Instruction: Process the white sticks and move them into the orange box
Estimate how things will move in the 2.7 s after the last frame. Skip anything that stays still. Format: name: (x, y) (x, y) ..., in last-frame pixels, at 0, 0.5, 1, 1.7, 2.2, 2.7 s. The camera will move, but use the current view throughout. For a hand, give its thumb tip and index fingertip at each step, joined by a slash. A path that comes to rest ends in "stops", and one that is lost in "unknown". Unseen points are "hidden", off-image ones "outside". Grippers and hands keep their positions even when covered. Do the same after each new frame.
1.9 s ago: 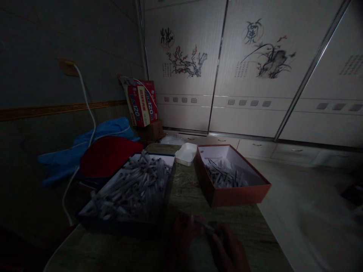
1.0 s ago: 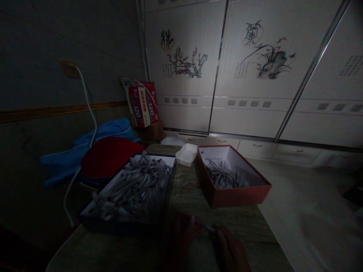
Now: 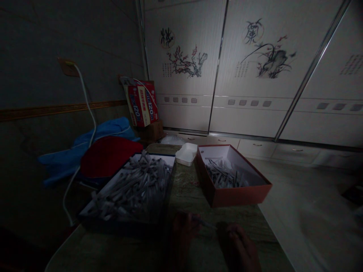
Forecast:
white wrapped stick: (203, 223) (203, 224) (203, 228) (225, 176) (235, 175) hidden
left hand: (191, 215)/(188, 215) (193, 214)/(191, 215) (200, 219)/(199, 222) (198, 217)/(201, 224) (200, 219)/(200, 226) (166, 202)/(171, 201)
right hand: (229, 231)/(227, 236) (214, 229)/(213, 239) (247, 240)/(244, 239) (239, 182)/(235, 194) (232, 156)/(232, 158) (219, 216)/(214, 230)

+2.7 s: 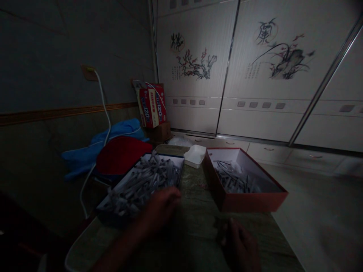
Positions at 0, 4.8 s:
left hand: (176, 202)/(181, 202) (201, 217)/(200, 217)
right hand: (230, 221)/(225, 235) (224, 239)/(220, 237)

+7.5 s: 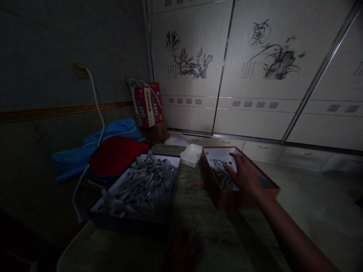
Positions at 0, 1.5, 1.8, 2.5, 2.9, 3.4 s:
white wrapped stick: hidden (202, 234) (220, 245) (235, 171) hidden hidden

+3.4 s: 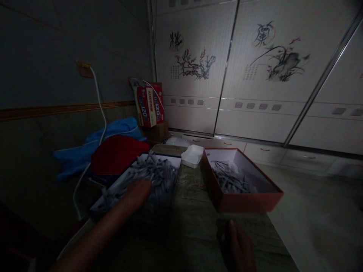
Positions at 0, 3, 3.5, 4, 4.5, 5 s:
right hand: (223, 229)/(223, 230) (243, 245)/(242, 233) (215, 221)/(214, 230) (212, 229)/(209, 238) stops

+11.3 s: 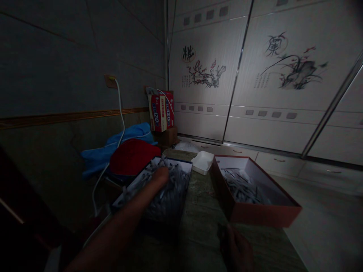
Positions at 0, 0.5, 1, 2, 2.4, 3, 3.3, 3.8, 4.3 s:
white wrapped stick: hidden (215, 233) (209, 229) (209, 226) stops
left hand: (172, 172)/(170, 175) (218, 227)/(214, 228) (207, 221)/(204, 220) stops
right hand: (226, 226)/(220, 233) (224, 227)/(219, 240) (227, 245)/(223, 244) (228, 241)/(224, 243) (227, 242)/(223, 237) (230, 239)/(224, 241) (229, 239)/(224, 237) (228, 240)/(223, 240) (230, 241)/(224, 238)

